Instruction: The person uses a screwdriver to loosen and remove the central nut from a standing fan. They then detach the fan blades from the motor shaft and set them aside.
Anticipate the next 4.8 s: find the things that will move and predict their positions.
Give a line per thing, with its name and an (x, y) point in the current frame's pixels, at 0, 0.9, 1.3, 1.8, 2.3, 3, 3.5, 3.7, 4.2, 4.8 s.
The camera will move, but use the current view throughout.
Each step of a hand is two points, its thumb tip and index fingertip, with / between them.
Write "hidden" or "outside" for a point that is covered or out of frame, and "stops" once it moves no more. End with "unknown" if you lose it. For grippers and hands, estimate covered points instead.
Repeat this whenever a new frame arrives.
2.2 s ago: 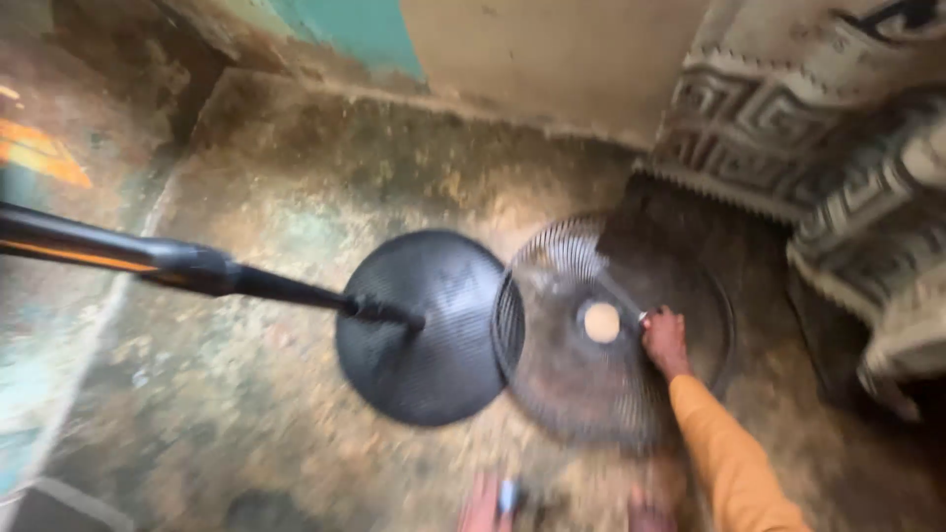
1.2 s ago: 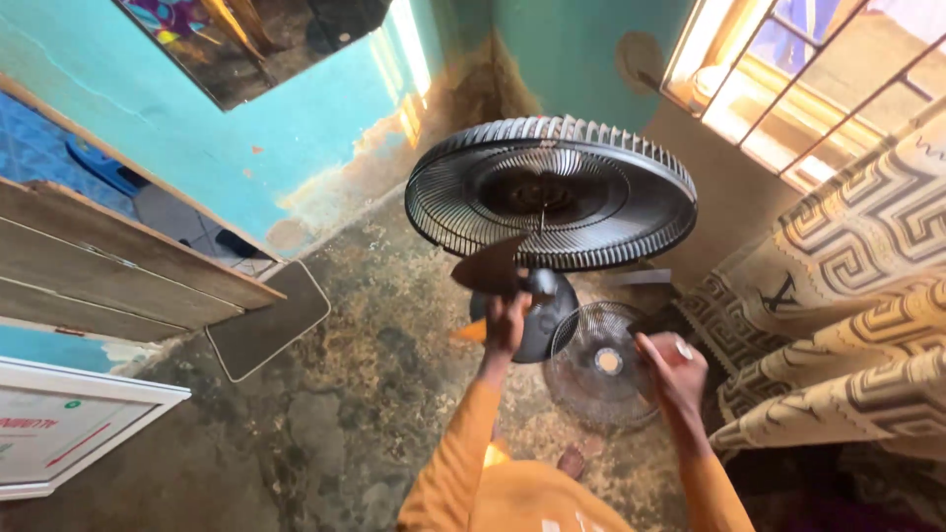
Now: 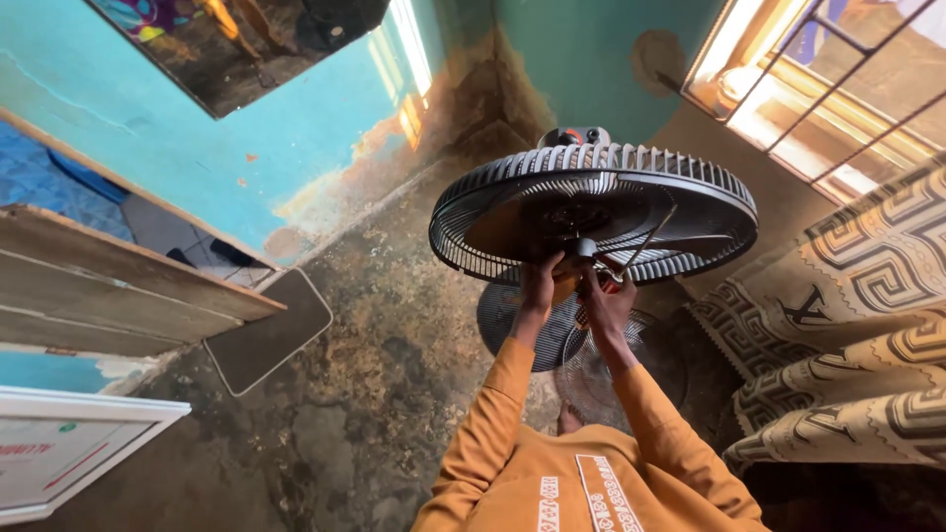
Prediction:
three-blade fan propeller: (579, 251) (577, 265) (568, 291) (571, 291) (574, 280) (583, 272) (574, 259) (571, 251) (581, 249) (584, 236)
red-handled screwdriver: (612, 276) (614, 306) (805, 292) (784, 270) (791, 276) (789, 273) (780, 265) (777, 261) (679, 358) (595, 279)
standing fan head with rear guard: (591, 211) (591, 211) (591, 211) (600, 211) (608, 202) (605, 209) (597, 206) (593, 198) (594, 213) (594, 213)
left hand: (559, 253)/(557, 242) (543, 264)/(563, 261) (544, 281)/(570, 276) (545, 280)/(571, 272) (547, 272)/(569, 272) (562, 272)/(569, 263) (554, 253)/(565, 253) (552, 251)/(563, 248) (566, 245)/(573, 264) (571, 232)/(571, 216)
right hand: (585, 265)/(600, 256) (587, 291)/(595, 274) (735, 281)/(782, 247) (748, 255)/(760, 248) (753, 259)/(765, 248) (754, 258)/(765, 252) (749, 257)/(759, 251) (746, 254)/(753, 255) (649, 327)/(652, 318) (574, 267)/(602, 250)

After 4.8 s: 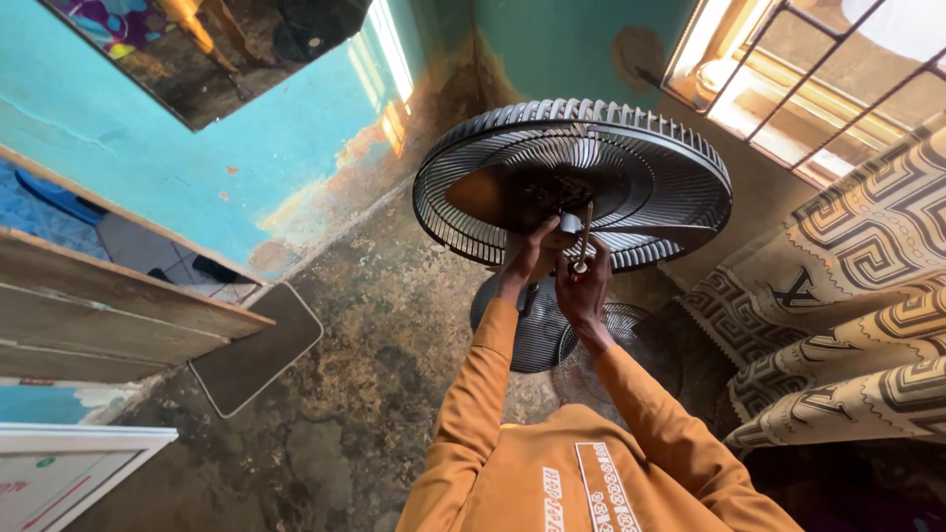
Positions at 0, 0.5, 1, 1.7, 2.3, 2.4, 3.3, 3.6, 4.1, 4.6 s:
red-handled screwdriver: (581, 265) (581, 258) (584, 245) (604, 309) (598, 303) (598, 316) (592, 315) (605, 358) (662, 366) (782, 140)
left hand: (554, 221)/(553, 208) (555, 210)/(544, 196) (555, 238)/(567, 242) (558, 239)/(563, 248) (535, 263)/(542, 258) (539, 266)/(549, 266) (551, 276)/(558, 249) (547, 270)/(558, 249) (526, 251)/(570, 254) (533, 227)/(563, 234)
right hand: (560, 255)/(584, 235) (561, 249)/(591, 221) (571, 228)/(579, 217) (576, 304)/(589, 273) (574, 309)/(617, 253) (573, 331)/(602, 282) (577, 326)/(607, 265) (590, 379)/(585, 338) (630, 370)/(637, 345) (704, 200)/(739, 160)

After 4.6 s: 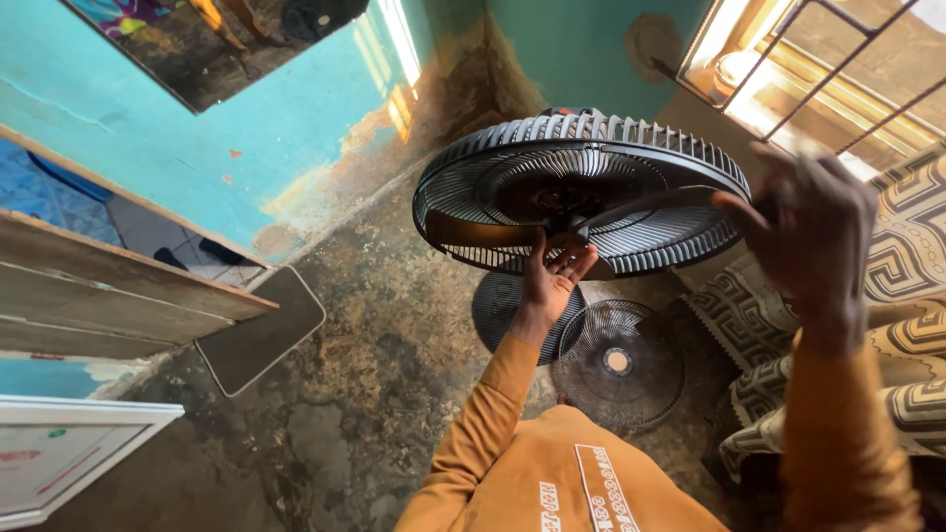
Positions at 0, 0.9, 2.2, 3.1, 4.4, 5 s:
three-blade fan propeller: (573, 233) (559, 218) (560, 228) (565, 240) (563, 250) (569, 250)
red-handled screwdriver: (806, 152) (701, 161) (706, 181) (723, 186) (735, 193) (744, 188)
left hand: (540, 230)/(571, 237) (579, 231)/(536, 213) (574, 242)/(559, 222) (580, 285)/(544, 255) (547, 275)/(553, 257) (560, 289)/(569, 286)
right hand: (719, 211)/(758, 171) (672, 192)/(680, 169) (686, 196)/(674, 171) (690, 210)/(685, 170) (699, 217)/(690, 172) (709, 220)/(702, 173)

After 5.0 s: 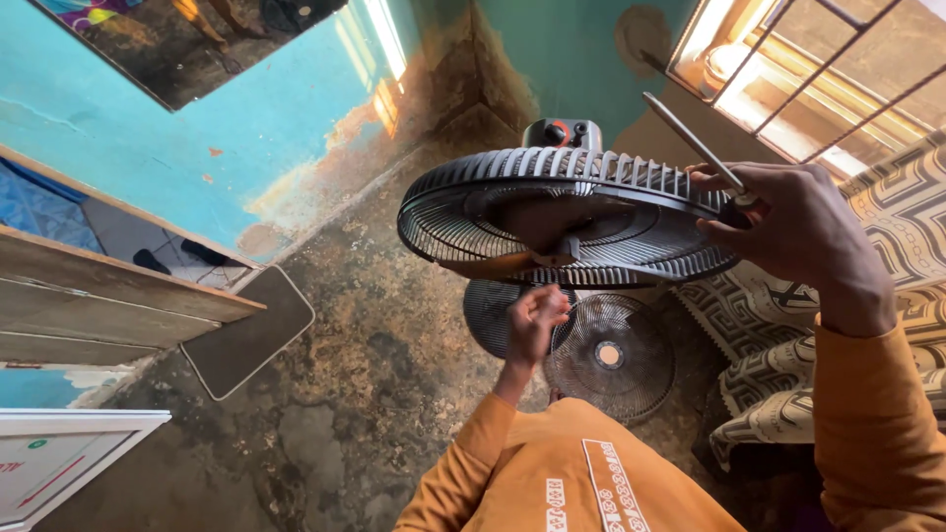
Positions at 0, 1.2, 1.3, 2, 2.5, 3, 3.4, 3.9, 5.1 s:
three-blade fan propeller: (562, 251) (557, 254) (557, 252) (560, 253) (560, 253) (567, 256) (582, 244) (579, 246) (570, 249)
red-handled screwdriver: (742, 194) (740, 194) (746, 190) (557, 349) (524, 358) (501, 368) (462, 372) (472, 371) (482, 372)
left hand: (553, 291)/(562, 287) (538, 272)/(537, 266) (539, 269)/(546, 271) (524, 323)/(569, 330) (506, 334)/(538, 357) (504, 349)/(509, 366) (466, 351)/(467, 369) (477, 348)/(477, 367) (488, 352)/(487, 370)
right hand: (705, 226)/(698, 177) (704, 222)/(694, 175) (703, 223)/(693, 176) (550, 367)/(539, 347) (531, 347)/(532, 315) (565, 266)/(583, 264) (570, 272)/(571, 275) (579, 256)/(563, 263) (557, 318)/(580, 259)

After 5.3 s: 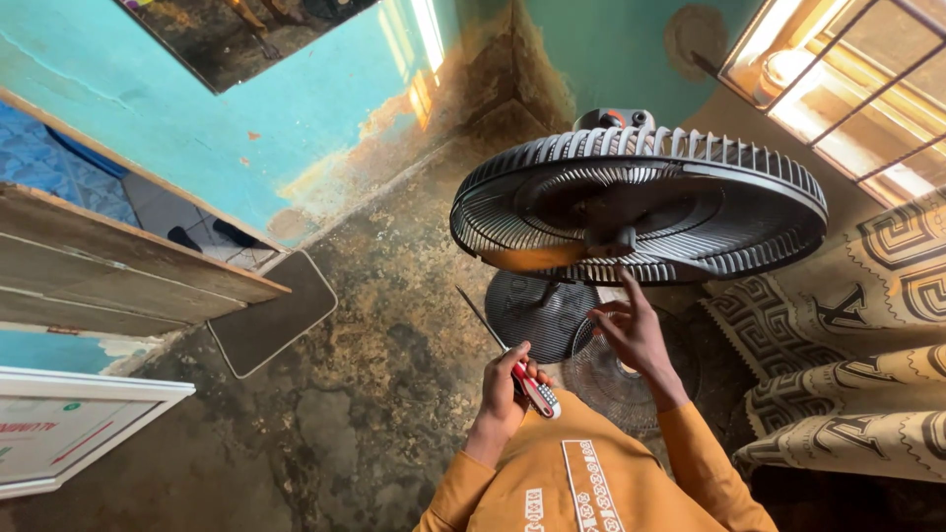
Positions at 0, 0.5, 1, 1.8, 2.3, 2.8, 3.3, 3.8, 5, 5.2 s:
right hand: (588, 314)/(623, 260) (590, 304)/(631, 247) (590, 301)/(619, 239) (593, 299)/(631, 243) (590, 292)/(612, 233) (577, 298)/(590, 238) (572, 303)/(594, 241) (577, 303)/(605, 246) (614, 258)/(655, 210) (542, 275)/(556, 230)

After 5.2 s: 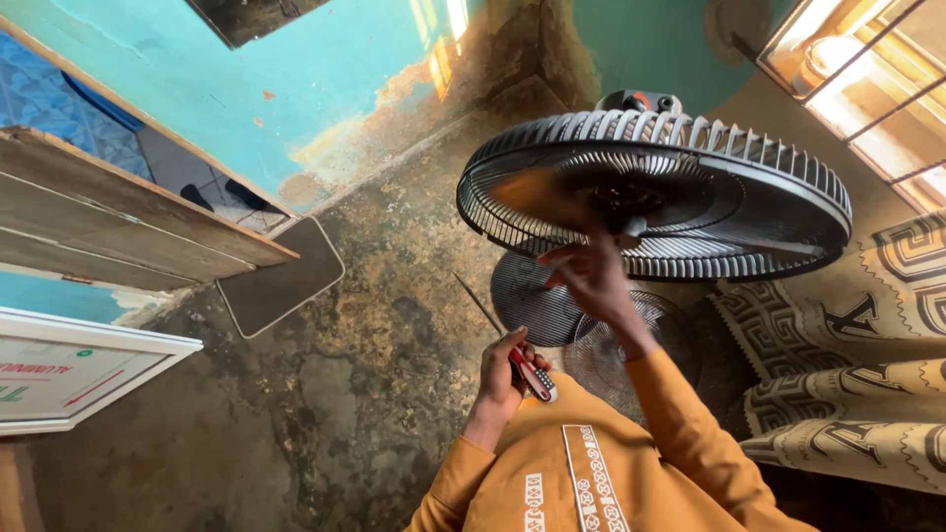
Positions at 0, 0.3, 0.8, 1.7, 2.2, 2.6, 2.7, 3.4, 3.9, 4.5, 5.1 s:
three-blade fan propeller: (625, 226) (629, 235) (626, 237) (630, 232) (640, 226) (634, 224) (637, 220) (643, 226) stops
red-handled screwdriver: (514, 353) (503, 350) (497, 352) (502, 350) (425, 204) (444, 193) (444, 197) (454, 203) (454, 206) (452, 207) (448, 210)
standing fan head with rear guard: (652, 195) (652, 195) (652, 195) (652, 195) (652, 195) (683, 190) (686, 185) (695, 184) (694, 185) (696, 188) (688, 189)
left hand: (521, 328)/(520, 348) (507, 327)/(508, 345) (500, 330)/(502, 345) (504, 325)/(507, 341) (458, 193)/(451, 197) (470, 192)/(457, 200) (478, 198)/(463, 211) (487, 196)/(476, 208) (485, 199)/(474, 213) (484, 199)/(473, 214) (480, 207)/(470, 218)
right hand: (557, 260)/(575, 215) (570, 286)/(571, 272) (566, 283)/(574, 222) (653, 244)/(633, 243) (632, 245)/(645, 246) (619, 240)/(626, 241) (626, 239)/(628, 240) (641, 244)/(622, 249) (625, 256)/(657, 243) (618, 291)/(608, 264) (618, 289)/(617, 242)

